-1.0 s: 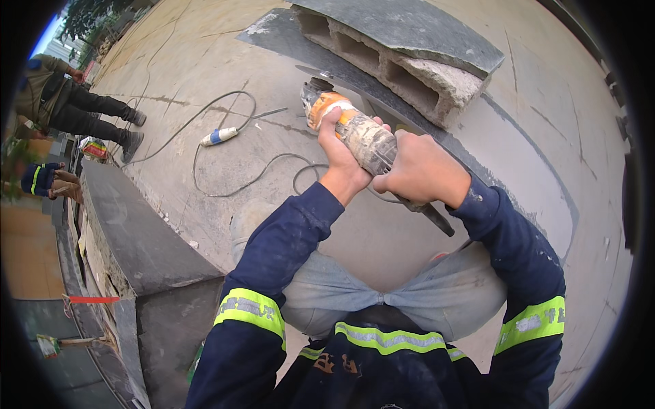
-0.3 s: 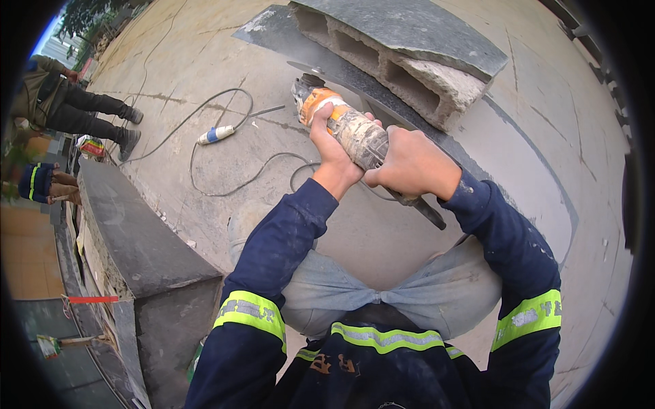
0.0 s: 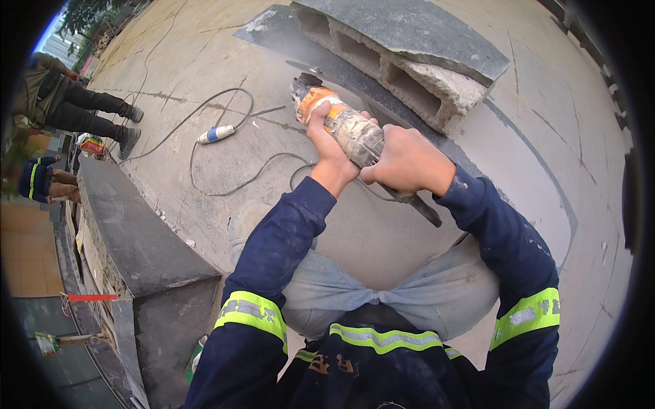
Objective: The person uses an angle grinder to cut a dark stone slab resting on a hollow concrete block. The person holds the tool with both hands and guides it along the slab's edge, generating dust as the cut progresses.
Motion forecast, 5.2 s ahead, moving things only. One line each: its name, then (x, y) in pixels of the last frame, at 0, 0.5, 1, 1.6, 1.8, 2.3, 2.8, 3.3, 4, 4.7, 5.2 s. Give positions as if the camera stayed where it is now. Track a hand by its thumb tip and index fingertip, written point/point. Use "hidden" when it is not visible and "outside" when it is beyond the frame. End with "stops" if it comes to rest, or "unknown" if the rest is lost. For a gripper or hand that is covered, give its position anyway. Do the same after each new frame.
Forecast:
dusty orange angle grinder: (349, 129) (342, 122) (341, 120) (354, 131) (358, 134) (363, 140) (368, 148) (360, 138) (343, 123) (348, 125) (362, 139)
left hand: (323, 101)/(353, 110) (315, 95)/(341, 101) (314, 93)/(342, 100) (325, 102)/(357, 110) (329, 104)/(361, 113) (335, 109)/(367, 118) (339, 116)/(374, 126) (330, 108)/(365, 119) (318, 97)/(346, 105) (322, 98)/(351, 106) (334, 108)/(369, 119)
right hand: (370, 174)/(389, 156) (358, 163)/(379, 145) (356, 163)/(379, 145) (370, 180)/(395, 157) (377, 184)/(401, 160) (383, 189)/(408, 163) (391, 196)/(414, 173) (379, 185)/(401, 163) (359, 167)/(381, 149) (363, 172)/(386, 151) (383, 189)/(403, 166)

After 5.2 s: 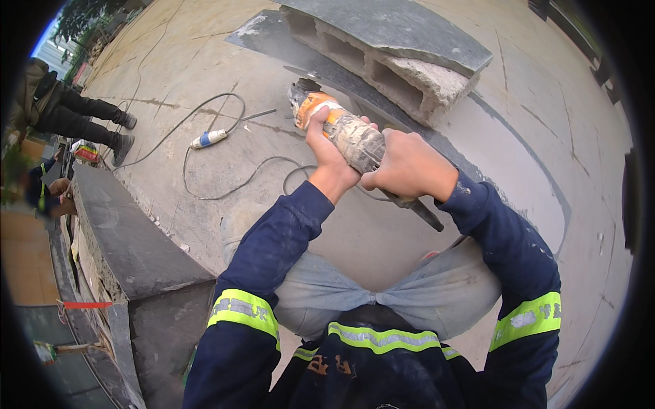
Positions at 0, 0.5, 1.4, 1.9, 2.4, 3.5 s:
dusty orange angle grinder: (348, 135) (356, 142) (348, 133) (336, 123) (337, 122) (357, 141)
left hand: (320, 106)/(355, 116) (328, 111)/(363, 123) (321, 104)/(352, 114) (311, 98)/(339, 105) (309, 96)/(339, 104) (331, 110)/(364, 122)
right hand: (370, 181)/(390, 160) (377, 187)/(398, 165) (368, 177)/(387, 159) (354, 165)/(377, 150) (354, 166)/(375, 147) (378, 190)/(398, 169)

